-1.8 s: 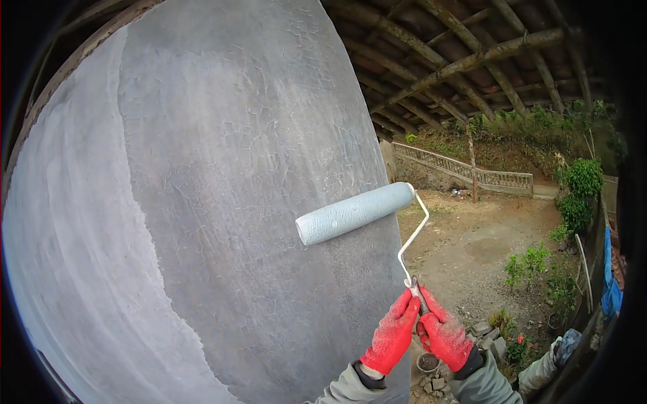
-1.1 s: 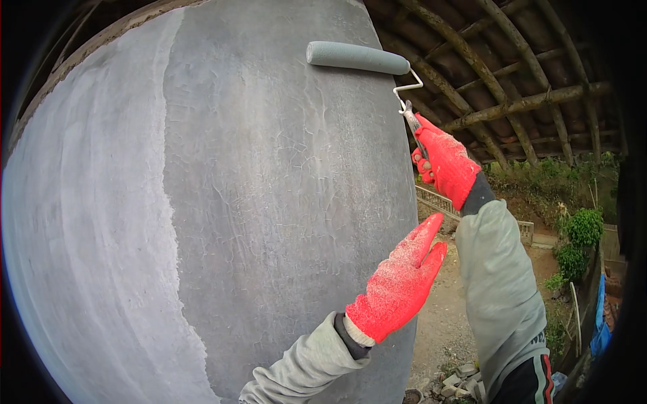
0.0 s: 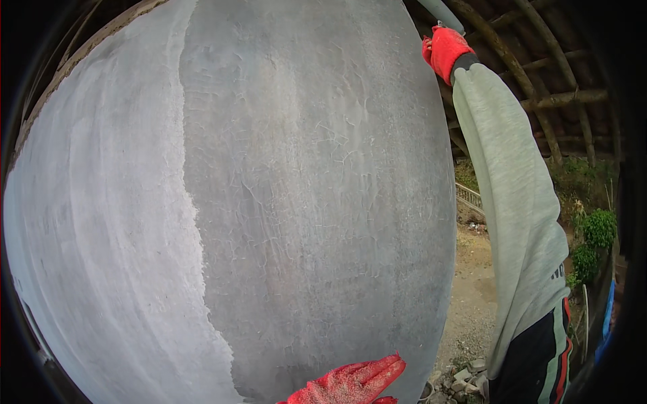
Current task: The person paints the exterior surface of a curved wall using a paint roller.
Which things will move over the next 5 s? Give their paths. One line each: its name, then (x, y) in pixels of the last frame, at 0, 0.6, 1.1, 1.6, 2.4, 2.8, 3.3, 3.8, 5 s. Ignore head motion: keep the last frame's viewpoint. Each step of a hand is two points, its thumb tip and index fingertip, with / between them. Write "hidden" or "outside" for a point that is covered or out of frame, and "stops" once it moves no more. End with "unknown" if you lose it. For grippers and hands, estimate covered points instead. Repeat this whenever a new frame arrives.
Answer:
paint roller with light blue sleeve: (441, 12) (503, 286) outside outside outside outside outside outside (372, 400)
left hand: outside/(399, 368) outside outside outside outside outside outside outside outside
right hand: (439, 27)/(434, 36) (503, 363)/(502, 355) outside outside outside outside outside outside outside

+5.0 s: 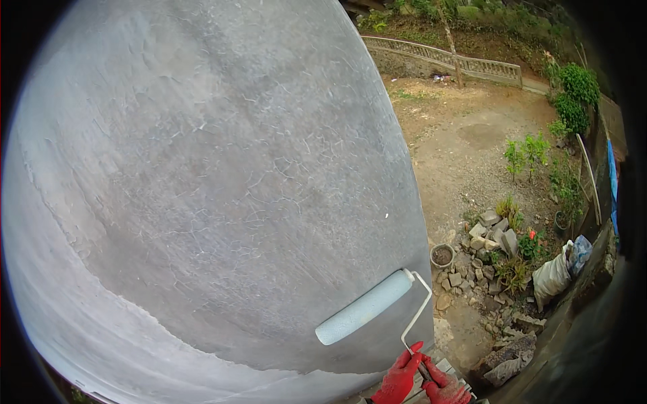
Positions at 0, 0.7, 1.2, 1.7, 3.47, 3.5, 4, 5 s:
paint roller with light blue sleeve: (366, 307) (240, 140) (103, 2) hidden hidden (99, 1) (378, 315) (414, 365)
left hand: (417, 356)/(421, 343) (365, 270)/(361, 228) (164, 74)/(172, 56) (129, 209)/(127, 124) (297, 378)/(284, 310) (311, 381)/(299, 318) (423, 386)/(424, 370) (407, 397)/(408, 396)
right hand: (429, 381)/(427, 361) (404, 324)/(394, 268) (233, 33)/(236, 0) unknown

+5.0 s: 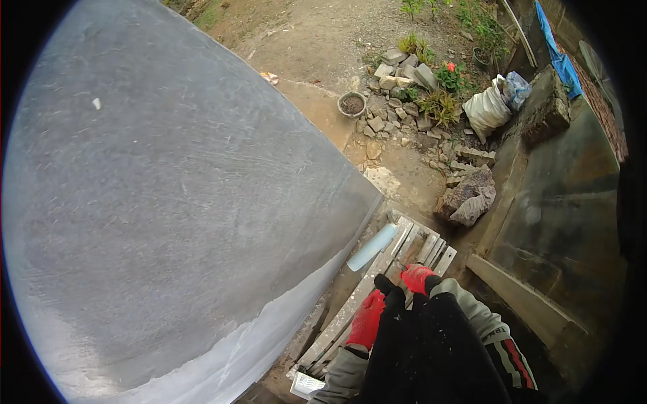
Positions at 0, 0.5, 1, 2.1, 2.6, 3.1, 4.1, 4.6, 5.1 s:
paint roller with light blue sleeve: (373, 246) (388, 227) (389, 214) (382, 201) (374, 202) (369, 202) (345, 178) (260, 153) hidden
left hand: (381, 297)/(382, 292) (351, 276)/(352, 273) (377, 246)/(378, 244) (369, 241)/(371, 239) (372, 240)/(373, 239) (376, 224)/(378, 223) (401, 207)/(412, 204) (413, 204)/(394, 180) unknown
right hand: (404, 278)/(409, 280) (407, 249)/(408, 250) (401, 232)/(402, 233) (380, 213)/(381, 213) (382, 212)/(383, 211) (377, 214)/(378, 214) (428, 233)/(417, 208) (448, 249)/(429, 203) unknown

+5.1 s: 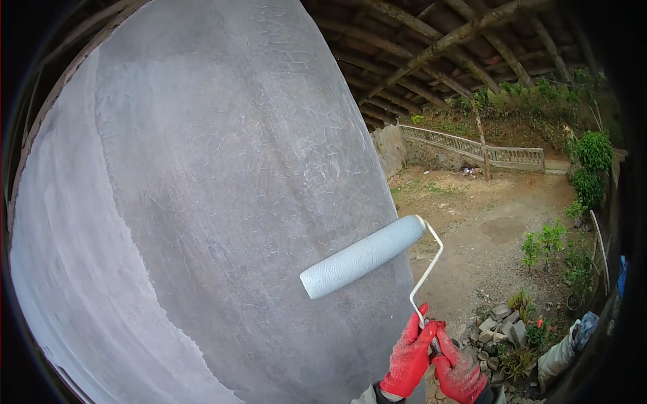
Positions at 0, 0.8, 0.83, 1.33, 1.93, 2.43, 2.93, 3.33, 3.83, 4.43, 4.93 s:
paint roller with light blue sleeve: (364, 257) (255, 21) (252, 14) outside (402, 112) (471, 271) outside outside outside outside outside
left hand: (434, 326)/(430, 311) (350, 208)/(340, 176) (348, 211)/(338, 178) (299, 251)/(298, 212) (327, 348)/(328, 320) outside/(394, 399) outside outside outside outside unknown
right hand: (443, 359)/(442, 329) (348, 91)/(340, 73) (341, 76)/(335, 61) outside (381, 6)/(382, 14) (513, 352)/(514, 336) outside outside outside outside outside

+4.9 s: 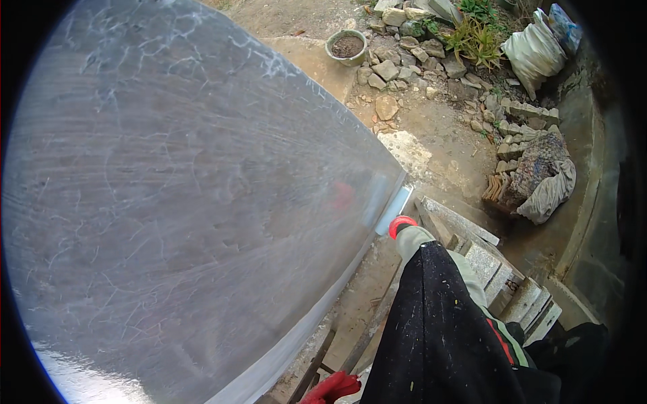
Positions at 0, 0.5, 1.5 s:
paint roller with light blue sleeve: (393, 210) (419, 202) hidden

